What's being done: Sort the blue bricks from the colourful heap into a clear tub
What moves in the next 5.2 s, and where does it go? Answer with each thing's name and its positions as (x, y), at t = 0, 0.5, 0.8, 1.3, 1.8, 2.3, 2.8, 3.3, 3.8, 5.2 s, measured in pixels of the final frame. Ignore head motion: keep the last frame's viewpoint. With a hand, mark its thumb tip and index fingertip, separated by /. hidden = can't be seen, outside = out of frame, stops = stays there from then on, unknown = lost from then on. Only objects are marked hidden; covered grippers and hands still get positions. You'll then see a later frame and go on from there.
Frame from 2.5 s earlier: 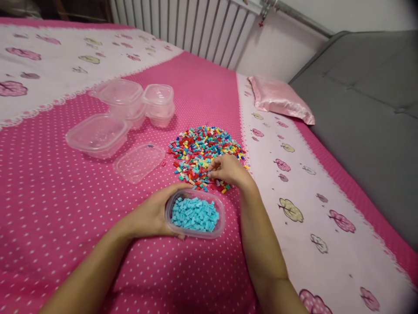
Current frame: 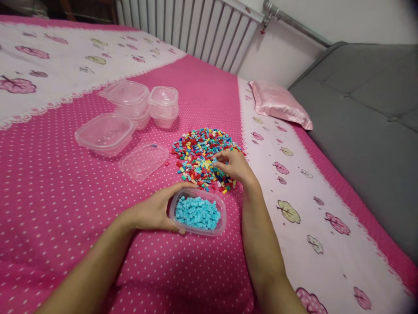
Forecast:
right hand: (213, 165)/(212, 160) (229, 146)/(231, 143) (218, 164)/(220, 166) (222, 173)/(222, 175) (241, 145)/(239, 146) (217, 165)/(216, 162) (217, 167)/(217, 168) (235, 144)/(234, 146) (213, 170)/(214, 170) (200, 174)/(194, 169)

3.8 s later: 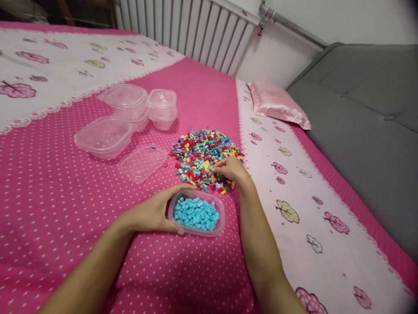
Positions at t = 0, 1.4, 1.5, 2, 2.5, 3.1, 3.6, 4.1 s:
clear tub of light blue bricks: (197, 213) (197, 213) (197, 213) (196, 213) (197, 210) (197, 209) (197, 225) (197, 225)
small handful of light blue bricks: hidden hidden hidden (197, 169) (208, 164) hidden hidden hidden
left hand: (186, 236)/(195, 191) (187, 235)/(195, 192) (187, 236)/(195, 192) (187, 235)/(195, 192) (189, 234)/(195, 192) (190, 233)/(196, 191) (181, 251)/(198, 197) (180, 252)/(198, 197)
right hand: (212, 171)/(213, 171) (199, 175)/(192, 170) (197, 177)/(190, 171) (194, 170)/(193, 171) (207, 157)/(202, 153) (203, 163)/(195, 177) (213, 187)/(209, 185) (212, 186)/(210, 187)

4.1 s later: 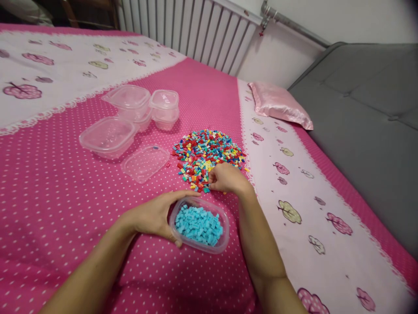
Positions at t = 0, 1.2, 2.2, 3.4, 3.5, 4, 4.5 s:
right hand: (214, 186)/(212, 187) (220, 177)/(216, 173) (207, 176)/(210, 177) (206, 160)/(206, 159) (202, 174)/(201, 171) (202, 181)/(198, 173) (203, 180)/(199, 176)

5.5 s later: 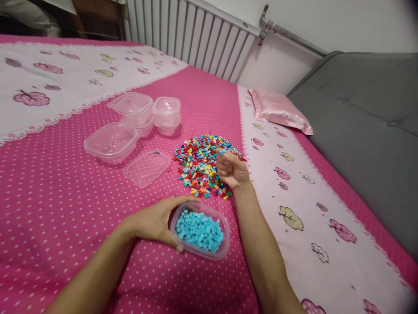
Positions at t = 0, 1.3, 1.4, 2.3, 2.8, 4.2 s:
small handful of light blue bricks: (222, 153) (210, 171) (208, 168) (213, 168) (216, 168) hidden
left hand: (184, 256)/(200, 202) (182, 260)/(201, 206) stops
right hand: (223, 156)/(217, 152) (202, 164)/(202, 166) (209, 161)/(205, 163) (200, 190)/(200, 191) (212, 160)/(209, 164) (199, 185)/(201, 186)

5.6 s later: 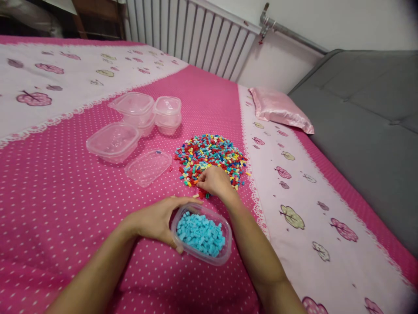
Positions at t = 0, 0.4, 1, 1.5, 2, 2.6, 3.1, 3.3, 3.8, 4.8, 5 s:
clear tub of light blue bricks: (201, 234) (201, 233) (201, 233) (201, 233) (201, 233) (203, 213) (203, 212) (200, 212) (201, 235) (201, 225) (202, 223)
left hand: (182, 260)/(202, 208) (182, 260)/(201, 208) (183, 260)/(202, 208) (182, 259)/(203, 208) (183, 259)/(202, 208) (195, 230)/(201, 189) (192, 232)/(200, 187) (191, 236)/(198, 187) (189, 260)/(198, 204) (197, 252)/(195, 191) (198, 249)/(196, 191)
right hand: (200, 184)/(199, 184) (200, 164)/(202, 165) (194, 171)/(191, 174) (197, 178)/(196, 177) (196, 178)/(194, 179) (216, 159)/(213, 159) (216, 194)/(203, 195) (207, 225)/(197, 210) (269, 235)/(278, 225) (275, 238)/(284, 229) (276, 238)/(285, 229)

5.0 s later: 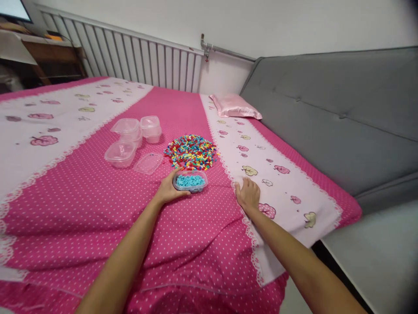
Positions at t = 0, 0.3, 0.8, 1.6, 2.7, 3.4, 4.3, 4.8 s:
light blue brick: hidden hidden hidden hidden hidden hidden (199, 161) (200, 153)
left hand: (191, 194)/(183, 168) (190, 194)/(183, 171) (183, 196)/(184, 168) (173, 162)/(174, 156) (181, 164)/(181, 163) (177, 165)/(175, 164) stops
right hand: (238, 183)/(244, 178) (238, 184)/(244, 179) (225, 163)/(232, 159) (195, 158)/(191, 155) (202, 162)/(197, 161) (200, 163)/(196, 164) (202, 163)/(198, 162) (200, 155)/(201, 152)

